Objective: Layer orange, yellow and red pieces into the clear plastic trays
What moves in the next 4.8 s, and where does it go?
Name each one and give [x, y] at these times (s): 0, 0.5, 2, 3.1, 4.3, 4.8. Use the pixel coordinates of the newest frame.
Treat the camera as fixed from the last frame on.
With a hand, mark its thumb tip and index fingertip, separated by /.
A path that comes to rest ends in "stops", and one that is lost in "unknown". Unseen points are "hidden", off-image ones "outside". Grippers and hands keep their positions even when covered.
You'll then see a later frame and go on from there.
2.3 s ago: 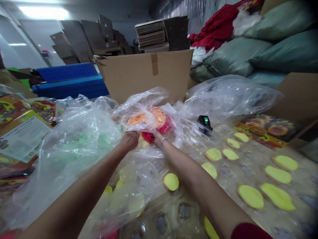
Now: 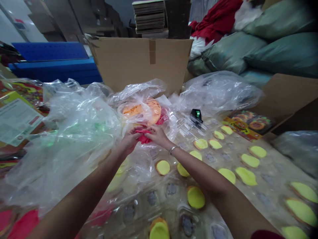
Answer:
red flower-shaped slice: [144, 135] [151, 136] [164, 164] stops
right hand: [145, 133]/[147, 132] [154, 134]/[152, 133] [166, 165]/[163, 158] unknown

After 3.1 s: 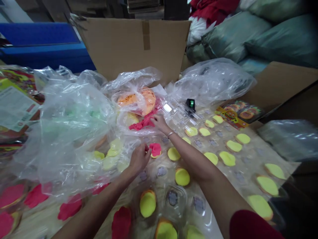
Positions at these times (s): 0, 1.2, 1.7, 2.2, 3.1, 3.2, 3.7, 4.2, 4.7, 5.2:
red flower-shaped slice: hidden [157, 129] [157, 129] [164, 142] [183, 174] [183, 174] [185, 177] stops
red flower-shaped slice: hidden [139, 125] [139, 125] [139, 125] [139, 125] [139, 125] [139, 125] [138, 127] [143, 133] [156, 187]
left hand: [150, 150]/[149, 151] [143, 205]/[145, 196] [138, 176]/[139, 172] [152, 140]/[150, 136] [175, 172]/[177, 170] [174, 172]/[176, 172] [168, 162]/[171, 160] [138, 130]/[135, 129] [141, 132]/[142, 128] [166, 187]/[164, 181]

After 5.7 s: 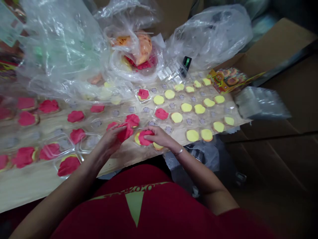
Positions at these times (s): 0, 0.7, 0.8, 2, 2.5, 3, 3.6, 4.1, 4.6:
red flower-shaped slice: [146, 137] [138, 138] [137, 138] hidden hidden hidden hidden hidden hidden
red flower-shaped slice: hidden hidden hidden [144, 142] [157, 145] stops
red flower-shaped slice: [123, 133] [125, 140] [124, 140] [140, 141] [144, 143] [146, 137] [146, 135] [142, 133] [141, 132]
left hand: [128, 127]/[128, 124] [132, 138]/[131, 134] [130, 136]/[130, 132] [144, 138]/[146, 134] [148, 139]/[149, 136] [145, 132]/[148, 128] [148, 140]/[143, 132] [145, 137]/[138, 131] [144, 138]/[137, 131]
right hand: [145, 137]/[142, 133] [141, 137]/[141, 138] [140, 136]/[139, 137] [165, 137]/[164, 138] [165, 145]/[161, 142] [150, 142]/[154, 145] [150, 137]/[151, 136] [146, 137]/[149, 137] [142, 141]/[147, 138]

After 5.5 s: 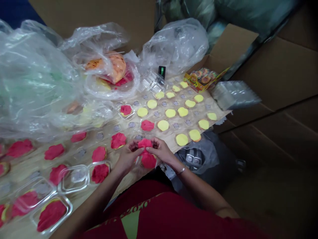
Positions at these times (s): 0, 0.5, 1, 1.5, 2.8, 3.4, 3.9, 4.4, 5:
red flower-shaped slice: [145, 144] [164, 124] [163, 124] [162, 126] stops
red flower-shaped slice: hidden hidden hidden hidden hidden [113, 85] [115, 86] [113, 81] [101, 86]
clear bag of orange slices: [106, 66] [106, 66] [106, 66] [106, 66] [87, 58] [92, 69] [96, 70] stops
left hand: [146, 148]/[143, 142] [160, 126]/[163, 119] [162, 127]/[162, 128] [127, 118]/[127, 116] [63, 53]/[64, 59] [73, 66]/[74, 73] [106, 90]/[111, 89] unknown
right hand: [147, 147]/[149, 146] [167, 125]/[166, 121] [166, 125]/[165, 127] [136, 108]/[135, 107] [108, 85]/[111, 75] [117, 89]/[115, 80] [120, 86]/[119, 83] [114, 82]/[112, 81] [126, 86]/[125, 85]

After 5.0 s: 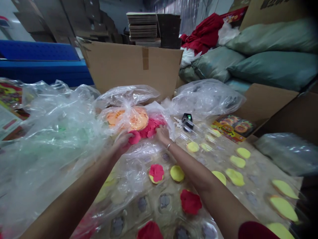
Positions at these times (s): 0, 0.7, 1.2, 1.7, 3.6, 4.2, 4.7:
red flower-shaped slice: [134, 137] [146, 153] [160, 173] [187, 167] hidden [188, 157] [188, 157]
red flower-shaped slice: [155, 129] [174, 143] [177, 172] hidden [180, 170] stops
red flower-shaped slice: hidden hidden hidden hidden [152, 140] [191, 198] outside
left hand: [135, 135]/[135, 132] [149, 150]/[150, 147] [165, 169]/[168, 168] [190, 172]/[189, 169] [149, 138]/[149, 140] [192, 193]/[178, 190] outside
right hand: [155, 134]/[154, 132] [175, 145]/[173, 141] [181, 173]/[178, 168] [191, 167]/[191, 165] [152, 142]/[151, 138] [197, 202]/[194, 191] outside

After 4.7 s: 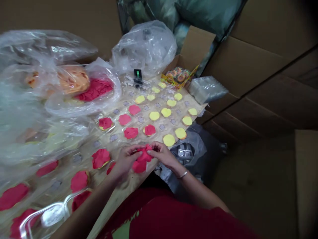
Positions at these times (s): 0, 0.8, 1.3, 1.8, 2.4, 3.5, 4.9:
red flower-shaped slice: [145, 153] [169, 139] [168, 138] [166, 138] [166, 138] hidden hidden
clear bag of orange slices: [59, 80] [59, 80] [59, 80] [59, 80] [59, 80] [50, 78] [50, 80]
left hand: [143, 152]/[145, 147] [166, 141]/[168, 138] [165, 139]/[167, 138] [165, 139]/[166, 138] [164, 141]/[166, 138] [70, 91]/[76, 86] [82, 101]/[74, 93]
right hand: [147, 152]/[150, 151] [173, 144]/[172, 135] [172, 138]/[170, 137] [170, 141]/[168, 140] [168, 136]/[167, 135] unknown

